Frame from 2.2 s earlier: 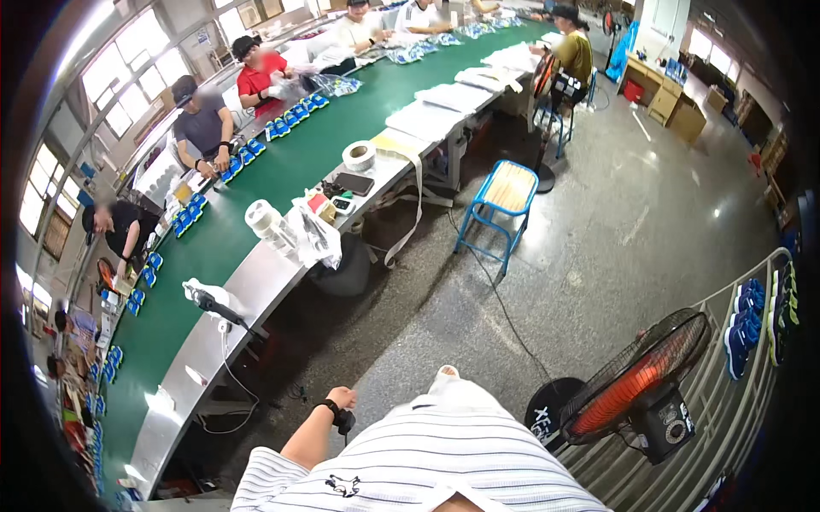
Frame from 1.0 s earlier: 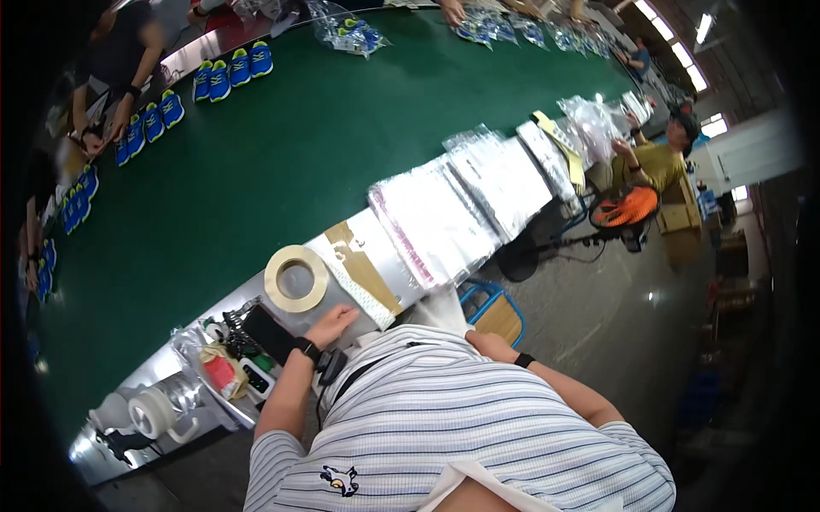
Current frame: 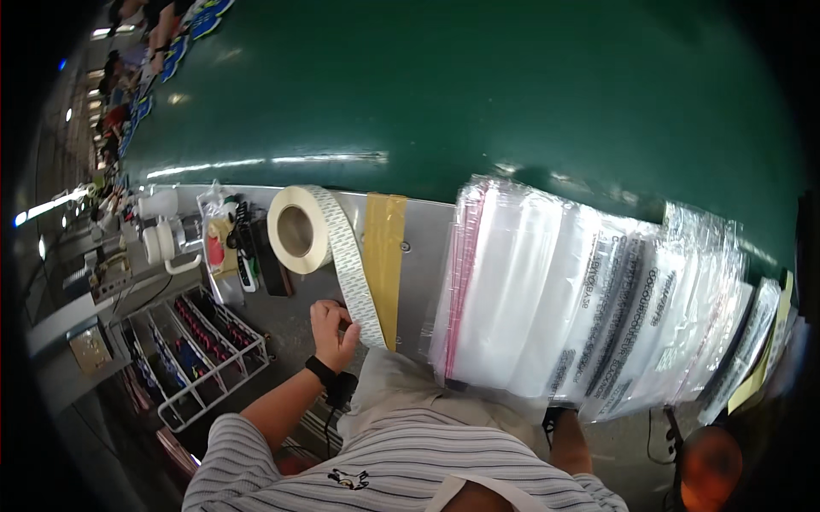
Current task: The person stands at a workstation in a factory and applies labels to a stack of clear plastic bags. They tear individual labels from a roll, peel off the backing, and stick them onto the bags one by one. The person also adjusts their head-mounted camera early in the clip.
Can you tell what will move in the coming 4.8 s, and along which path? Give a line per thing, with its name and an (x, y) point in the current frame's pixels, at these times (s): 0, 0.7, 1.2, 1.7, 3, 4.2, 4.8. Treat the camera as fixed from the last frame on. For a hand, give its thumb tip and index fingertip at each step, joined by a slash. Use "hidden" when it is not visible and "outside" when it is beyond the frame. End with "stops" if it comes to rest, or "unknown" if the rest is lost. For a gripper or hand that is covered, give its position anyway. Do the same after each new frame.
roll of labels: (304, 229) (305, 224) (292, 263) (299, 250) (306, 231) stops
left hand: (359, 325)/(348, 321) (383, 323)/(371, 319) (379, 344)/(394, 330) (392, 367)/(387, 347) (465, 442)/(483, 445) (493, 454)/(505, 460) (493, 445)/(513, 445)
right hand: (559, 373)/(556, 379) (579, 350)/(580, 355) (434, 398)/(432, 379) (394, 356)/(399, 346) (492, 293)/(497, 286) (558, 409)/(541, 391) (554, 306)/(542, 297)

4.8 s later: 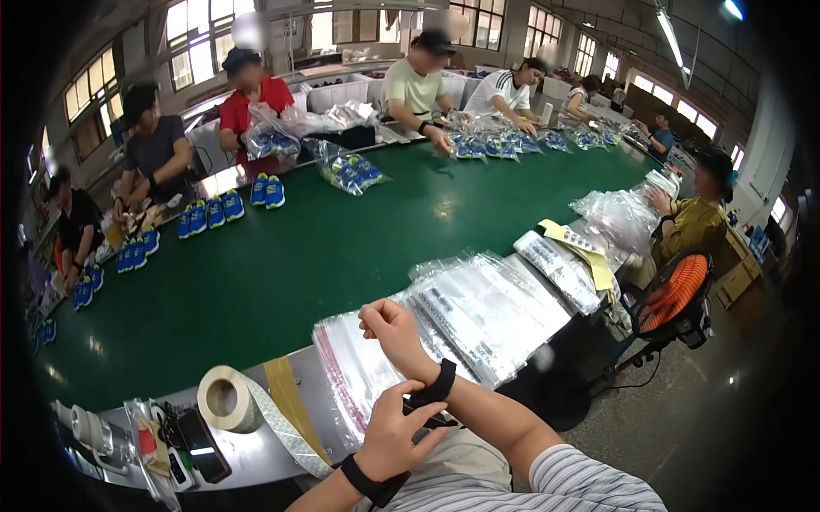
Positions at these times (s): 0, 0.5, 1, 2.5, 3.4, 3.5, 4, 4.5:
clear plastic bag: (381, 358) (381, 358) (381, 358) (381, 358) (381, 380) (380, 385) (398, 373) (423, 368)
left hand: (442, 431)/(442, 406) (407, 407)/(421, 400) (391, 403)/(408, 391) (386, 425)/(408, 407) (359, 421)/(363, 404) (348, 390)/(370, 381) (377, 368)/(387, 359) (337, 393)/(345, 362)
right hand: (364, 309)/(362, 318) (349, 344)/(355, 348) (339, 345)/(349, 344) (334, 363)/(338, 372) (398, 369)/(398, 369) (393, 378)/(392, 376) (399, 373)/(396, 358) (449, 346)/(438, 337)

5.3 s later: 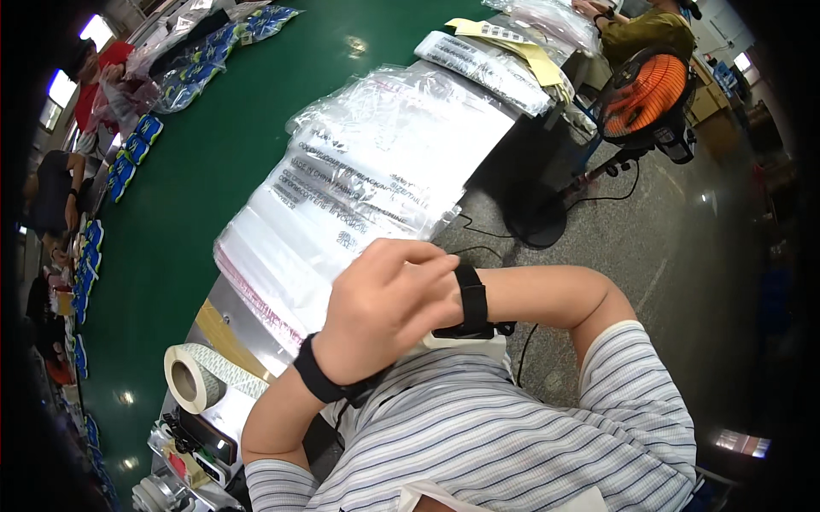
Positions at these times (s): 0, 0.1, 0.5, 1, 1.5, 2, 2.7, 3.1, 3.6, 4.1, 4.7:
left hand: (427, 292)/(431, 260) (442, 321)/(447, 292) (385, 362)/(393, 351) (371, 353)/(371, 347) (356, 322)/(359, 304) (219, 284)/(216, 261) (247, 341)/(241, 323) (399, 377)/(396, 370) (374, 360)/(370, 356) (287, 271)/(312, 269) (302, 274)/(309, 278)
right hand: (391, 334)/(398, 320) (370, 347)/(380, 334) (289, 300)/(327, 298) (232, 276)/(234, 298) (264, 305)/(274, 304) (263, 342)/(249, 339) (281, 336)/(270, 338) (301, 408)/(283, 405) (318, 421)/(286, 419) (317, 401)/(291, 408) (283, 405)/(251, 411)

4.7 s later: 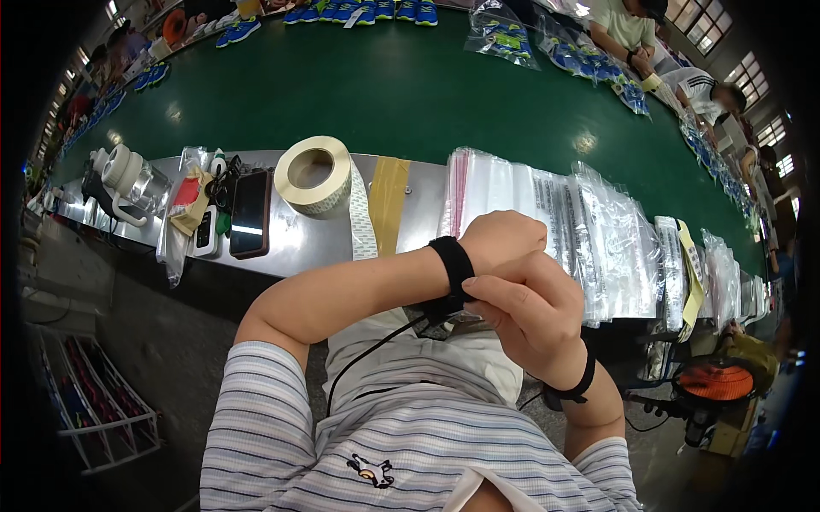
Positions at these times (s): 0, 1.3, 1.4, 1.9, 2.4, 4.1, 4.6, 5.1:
left hand: (535, 252)/(525, 256) (535, 321)/(558, 320) (515, 320)/(536, 321) (530, 303)/(547, 295) (546, 292)/(558, 281) (497, 258)/(502, 247) (484, 252)/(484, 248) (485, 257)/(480, 253)
right hand: (472, 303)/(475, 280) (491, 186)/(488, 189) (505, 171)/(495, 177) (508, 159)/(500, 164) (490, 162)/(483, 170) (529, 237)/(522, 255) (518, 234)/(505, 255) (509, 238)/(495, 255)

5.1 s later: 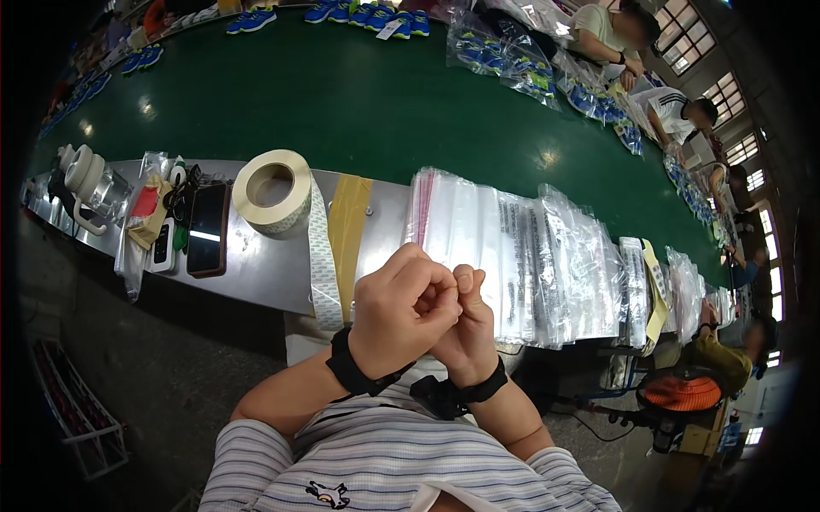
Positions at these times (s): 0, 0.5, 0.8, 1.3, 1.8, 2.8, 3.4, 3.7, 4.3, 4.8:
left hand: (449, 291)/(444, 287) (448, 289)/(451, 283) (452, 288)/(453, 278) (460, 287)/(454, 277) (453, 284)/(453, 276) (455, 289)/(450, 281) (326, 312)/(322, 313) (344, 339)/(340, 325) (337, 314)/(335, 296) (340, 278)/(347, 280)
right hand: (474, 270)/(459, 288) (491, 266)/(474, 288) (485, 289)/(475, 278) (481, 290)/(473, 278) (481, 294)/(479, 278) (470, 296)/(469, 279) (483, 307)/(485, 301) (418, 323)/(412, 323) (369, 319)/(372, 299) (369, 300)/(379, 281)

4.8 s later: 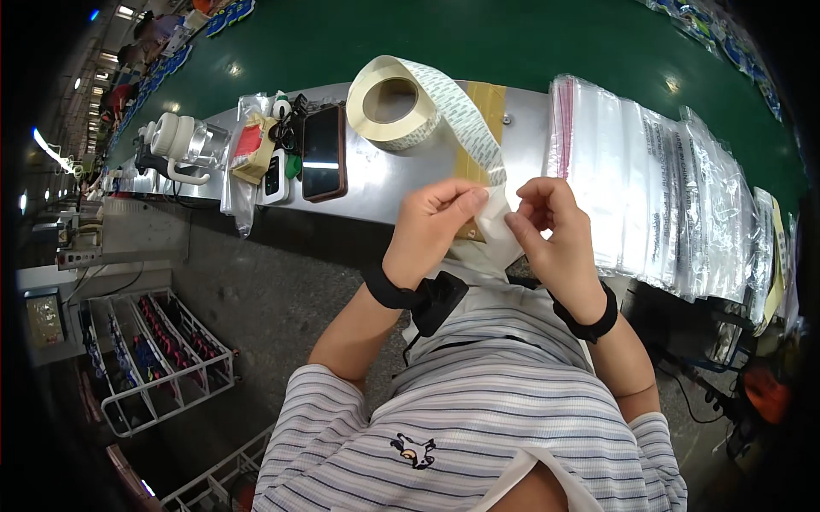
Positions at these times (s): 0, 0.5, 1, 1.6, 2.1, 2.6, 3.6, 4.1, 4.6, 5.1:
roll of labels: (392, 105) (400, 106) (400, 106) (400, 106) (400, 106) (397, 109) (395, 102) (407, 103) stops
clear plastic bag: (615, 179) (615, 179) (612, 185) (622, 185) (732, 219) (712, 218) stops
left hand: (479, 192)/(486, 194) (565, 259)/(570, 203) (569, 226)/(568, 203) (627, 143)/(639, 178) (474, 206)/(486, 229) (488, 252)/(493, 255) (365, 181)/(363, 163) (519, 262)/(526, 250) (565, 270)/(572, 226) (550, 262)/(557, 223)
right hand: (510, 218)/(522, 197) (619, 216)/(625, 212) (623, 210)/(618, 211) (605, 230)/(622, 207) (745, 289)/(741, 279) (597, 256)/(590, 245) (569, 302)/(571, 303) (527, 253)/(527, 249) (590, 211)/(608, 216) (574, 198)/(595, 194)

